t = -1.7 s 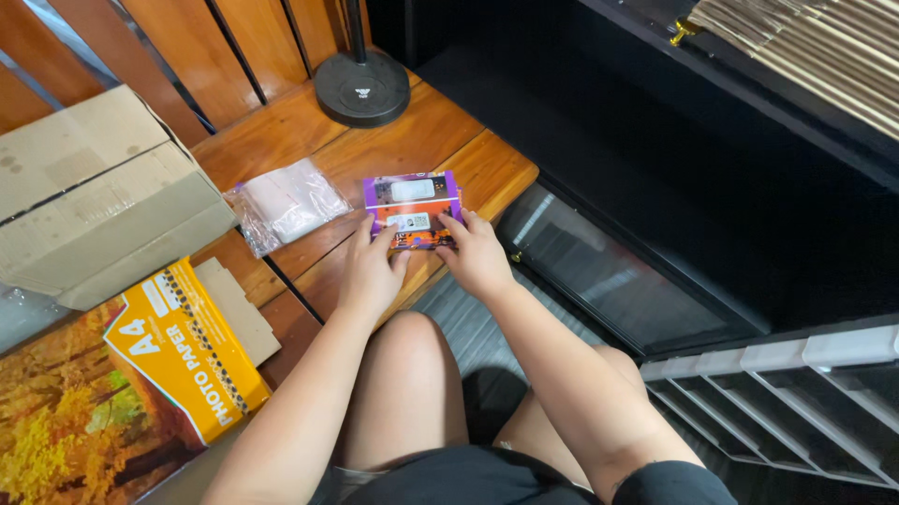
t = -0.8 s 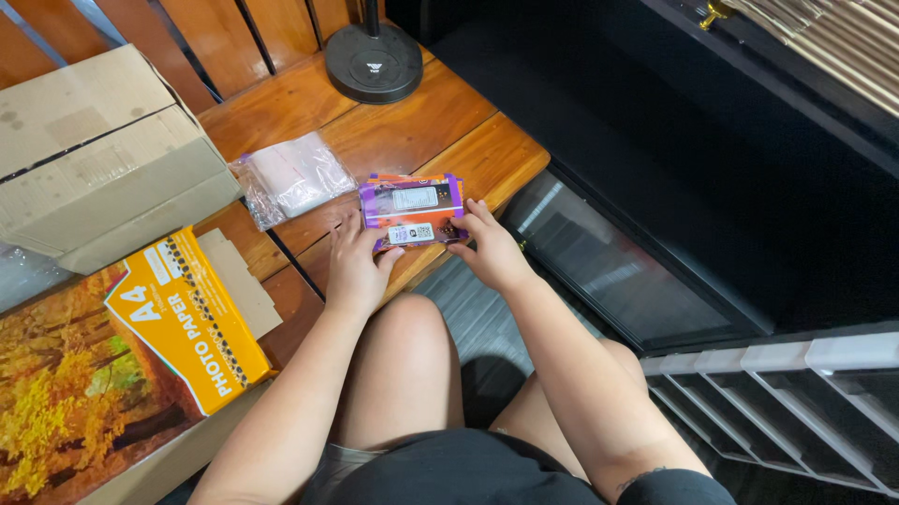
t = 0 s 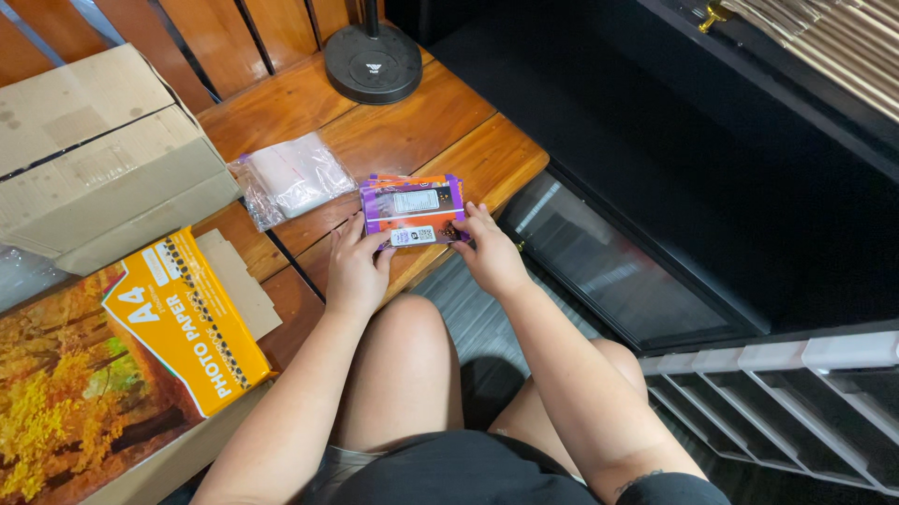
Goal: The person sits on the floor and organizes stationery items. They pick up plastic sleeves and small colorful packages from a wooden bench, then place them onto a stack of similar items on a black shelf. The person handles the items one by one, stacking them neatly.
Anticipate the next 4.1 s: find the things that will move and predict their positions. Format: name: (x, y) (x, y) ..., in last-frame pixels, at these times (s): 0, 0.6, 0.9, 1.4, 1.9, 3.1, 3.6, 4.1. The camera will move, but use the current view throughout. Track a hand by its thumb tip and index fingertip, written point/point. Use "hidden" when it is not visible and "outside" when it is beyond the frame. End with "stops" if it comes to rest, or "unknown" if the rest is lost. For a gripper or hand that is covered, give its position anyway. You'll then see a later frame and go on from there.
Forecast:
orange and purple packet with white labels: (414, 216) (415, 216) (415, 216) (414, 216) (414, 217) (419, 203) (515, 132) outside
left hand: (395, 249)/(390, 232) (393, 247)/(391, 232) (393, 247)/(391, 233) (392, 247)/(390, 232) (391, 248)/(390, 232) (386, 221)/(387, 207) (471, 173)/(472, 147) outside
right hand: (453, 245)/(455, 225) (453, 245)/(455, 225) (453, 245)/(454, 225) (452, 245)/(454, 225) (452, 245)/(454, 225) (464, 224)/(461, 210) (580, 179)/(575, 161) outside

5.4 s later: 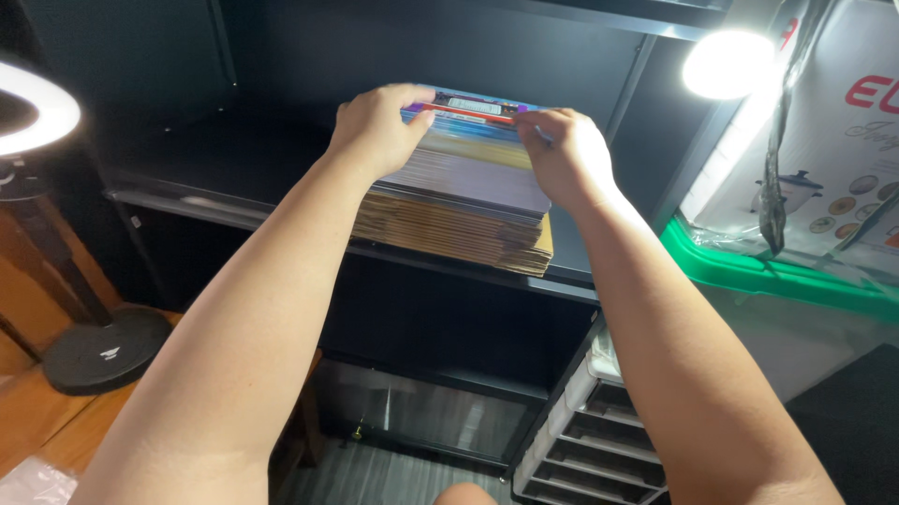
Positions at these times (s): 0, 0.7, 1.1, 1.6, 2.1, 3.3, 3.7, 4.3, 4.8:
orange and purple Halloween ghost packet: (208, 472) (208, 472) (208, 472) (151, 492) stops
left hand: (430, 112)/(433, 95) (268, 386)/(265, 356) outside/(139, 499) outside outside stops
right hand: (522, 127)/(514, 119) (307, 330)/(298, 320) (246, 416)/(235, 405) (225, 496)/(213, 453) (230, 494)/(219, 457) (229, 495)/(225, 467) stops

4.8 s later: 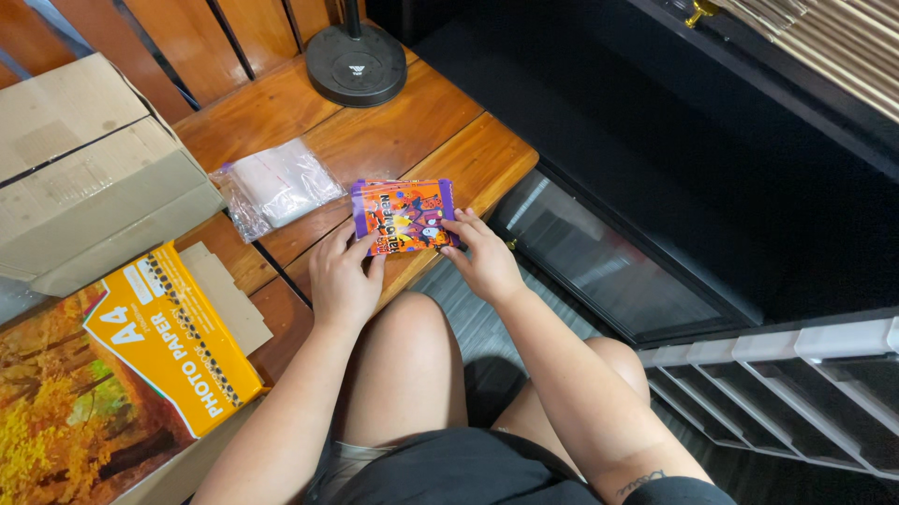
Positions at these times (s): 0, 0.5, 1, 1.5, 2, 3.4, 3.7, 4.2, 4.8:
orange and purple Halloween ghost packet: (405, 217) (404, 218) (405, 217) (406, 211) (456, 180) outside outside outside outside
left hand: (382, 257)/(377, 235) (383, 257)/(378, 235) (378, 253)/(375, 235) (384, 246)/(378, 230) (424, 207)/(422, 184) outside outside outside outside
right hand: (442, 249)/(441, 223) (442, 249)/(441, 223) (443, 249)/(442, 224) (447, 235)/(447, 212) (515, 197)/(507, 183) outside outside outside outside

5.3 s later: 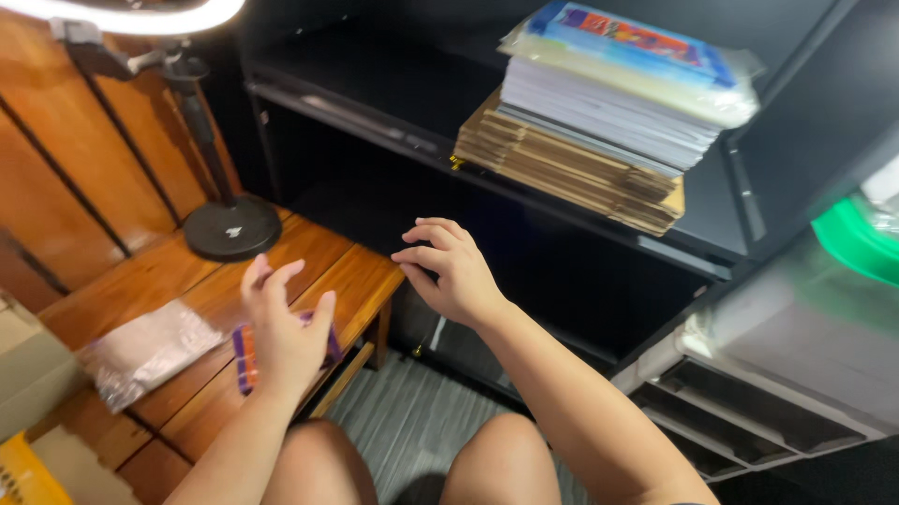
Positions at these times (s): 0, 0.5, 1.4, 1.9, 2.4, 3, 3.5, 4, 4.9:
orange and purple haunted house packet: (281, 353) (281, 353) (261, 345) stops
left hand: (332, 296)/(296, 265) (263, 408)/(238, 377) (267, 389)/(259, 367) (268, 389)/(260, 369) (266, 390)/(257, 370) (258, 389)/(256, 371) (255, 391)/(257, 371) stops
right hand: (403, 263)/(398, 261) (351, 345)/(348, 339) (329, 366)/(321, 336) (325, 372)/(322, 343) (326, 371)/(321, 342) (328, 368)/(321, 342) (329, 369)/(321, 343) (330, 369)/(322, 343) (327, 361)/(320, 341)

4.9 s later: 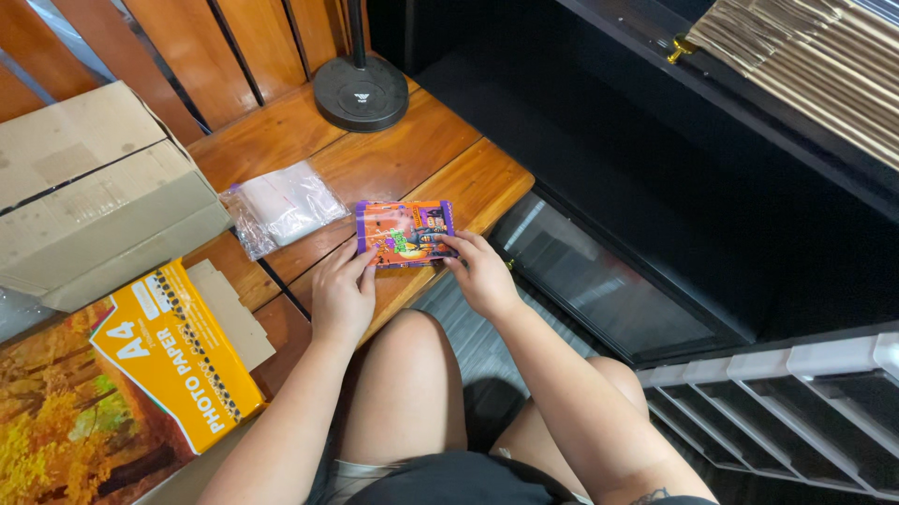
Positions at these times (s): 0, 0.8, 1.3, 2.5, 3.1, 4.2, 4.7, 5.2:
orange and purple haunted house packet: (406, 231) (407, 229) (448, 210) outside outside outside outside outside
left hand: (373, 266)/(377, 250) (378, 262)/(379, 244) (418, 244)/(420, 228) outside outside outside (659, 146)/(680, 94) (402, 285)/(390, 245)
right hand: (446, 259)/(441, 236) (447, 252)/(441, 233) (499, 236)/(489, 220) outside outside outside outside (526, 214)/(527, 187)

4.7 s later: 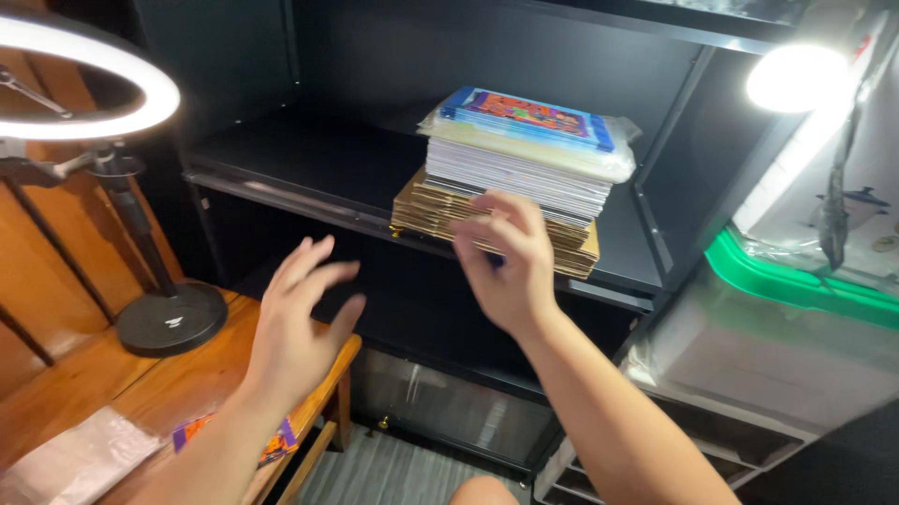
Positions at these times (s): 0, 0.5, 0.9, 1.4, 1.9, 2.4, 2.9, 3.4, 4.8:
orange and purple Halloween ghost packet: (236, 436) (236, 436) (236, 436) (195, 444) (189, 448) stops
left hand: (359, 302)/(355, 269) (229, 498)/(207, 458) (209, 503)/(177, 468) (212, 498)/(202, 470) (213, 494)/(205, 476) (204, 492)/(196, 469) (209, 489)/(201, 478) stops
right hand: (462, 231)/(454, 229) (322, 376)/(314, 354) (284, 459)/(270, 416) (280, 464)/(271, 433) stops

